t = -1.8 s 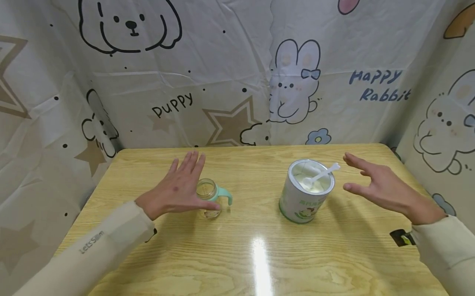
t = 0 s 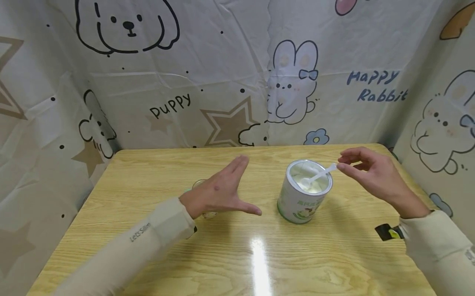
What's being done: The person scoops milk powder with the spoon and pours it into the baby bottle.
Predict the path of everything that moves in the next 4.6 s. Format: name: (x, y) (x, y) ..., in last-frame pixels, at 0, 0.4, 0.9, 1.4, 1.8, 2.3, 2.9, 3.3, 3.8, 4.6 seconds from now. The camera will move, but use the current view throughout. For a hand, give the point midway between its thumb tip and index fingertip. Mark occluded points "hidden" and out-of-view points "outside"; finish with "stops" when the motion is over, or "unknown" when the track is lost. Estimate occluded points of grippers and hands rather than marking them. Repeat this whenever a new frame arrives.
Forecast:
white plastic measuring spoon: (318, 176) (318, 176) (318, 176) (318, 175) (318, 175) (318, 178) (319, 176) (313, 178) (311, 186) (320, 176)
left hand: (254, 181) (263, 181) (275, 180) (288, 180) (294, 181) (300, 178) stops
right hand: (336, 161) (332, 162) (330, 165) (328, 166) (328, 169) (325, 170) (327, 171) (318, 176) (313, 181) (332, 165)

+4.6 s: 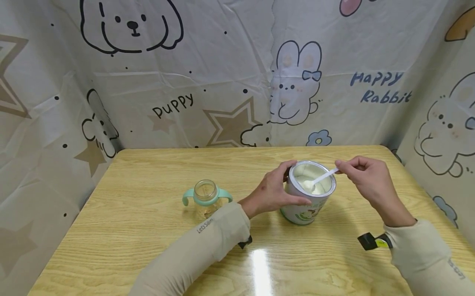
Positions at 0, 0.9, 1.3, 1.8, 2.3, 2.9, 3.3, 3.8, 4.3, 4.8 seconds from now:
white plastic measuring spoon: (323, 177) (322, 174) (322, 171) (323, 166) (320, 160) (315, 156) (306, 154) (294, 152) (282, 152) (274, 152)
left hand: (302, 179) (301, 178) (295, 181) (282, 182) (271, 179) (257, 173) (246, 172) (231, 172) (221, 179) (212, 188)
right hand: (335, 166) (337, 164) (337, 161) (338, 157) (336, 150) (331, 145) (323, 143) (310, 141) (299, 141) (290, 140)

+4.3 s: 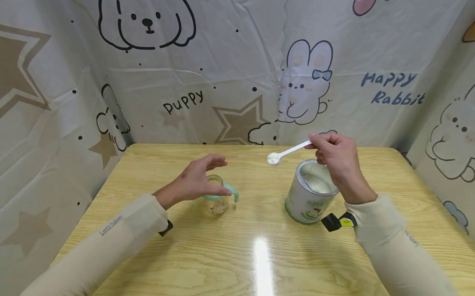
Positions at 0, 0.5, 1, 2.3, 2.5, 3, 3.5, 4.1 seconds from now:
white plastic measuring spoon: (290, 150) (282, 150) (274, 149) (243, 155) (240, 156) (233, 161) (229, 167) (228, 169)
left hand: (229, 175) (219, 184) (218, 184) (219, 179) stops
right hand: (307, 140) (299, 139) (291, 139) (259, 145) (256, 148) (248, 151) (243, 156) (242, 160)

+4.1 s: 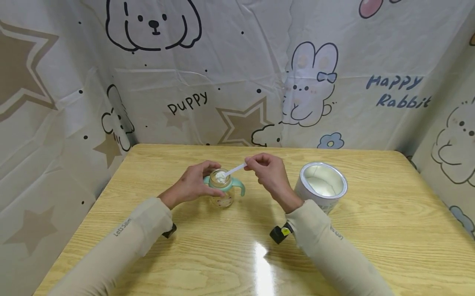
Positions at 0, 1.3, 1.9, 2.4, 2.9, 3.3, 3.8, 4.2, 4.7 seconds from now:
white plastic measuring spoon: (232, 170) (234, 171) (233, 171) (235, 169) (246, 162) (257, 157) (272, 155) (287, 158) (303, 161)
right hand: (246, 161) (249, 167) (250, 168) (252, 164) (265, 158) (275, 154) (291, 151) (309, 154) (322, 157)

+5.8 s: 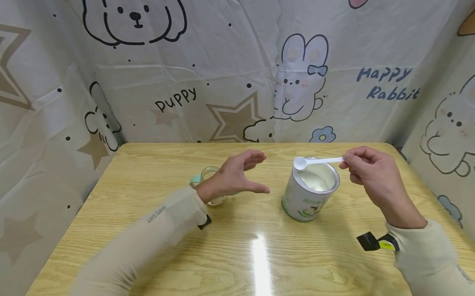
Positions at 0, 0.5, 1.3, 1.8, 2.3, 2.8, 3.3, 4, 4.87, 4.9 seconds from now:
white plastic measuring spoon: (318, 161) (326, 163) (329, 170) (324, 173) (316, 171) (311, 171) (312, 176) (324, 172) stops
left hand: (266, 172) (276, 174) (293, 175) (302, 176) stops
right hand: (339, 157) (347, 159) (342, 162) (331, 164) (318, 164) (308, 168) (313, 168) (340, 163) stops

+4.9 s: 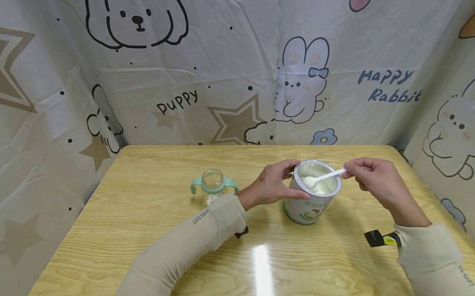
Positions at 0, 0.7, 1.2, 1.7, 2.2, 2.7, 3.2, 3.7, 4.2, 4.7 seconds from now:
white plastic measuring spoon: (326, 176) (326, 178) (326, 178) (329, 172) (331, 167) (327, 162) (317, 160) (296, 158) (279, 157) (265, 157)
left hand: (304, 178) (303, 179) (303, 178) (295, 176) (281, 173) (269, 172) (259, 169) (249, 169) (236, 168) (223, 170)
right hand: (341, 167) (341, 168) (343, 168) (346, 164) (348, 159) (344, 154) (332, 150) (312, 149) (295, 147) (281, 146)

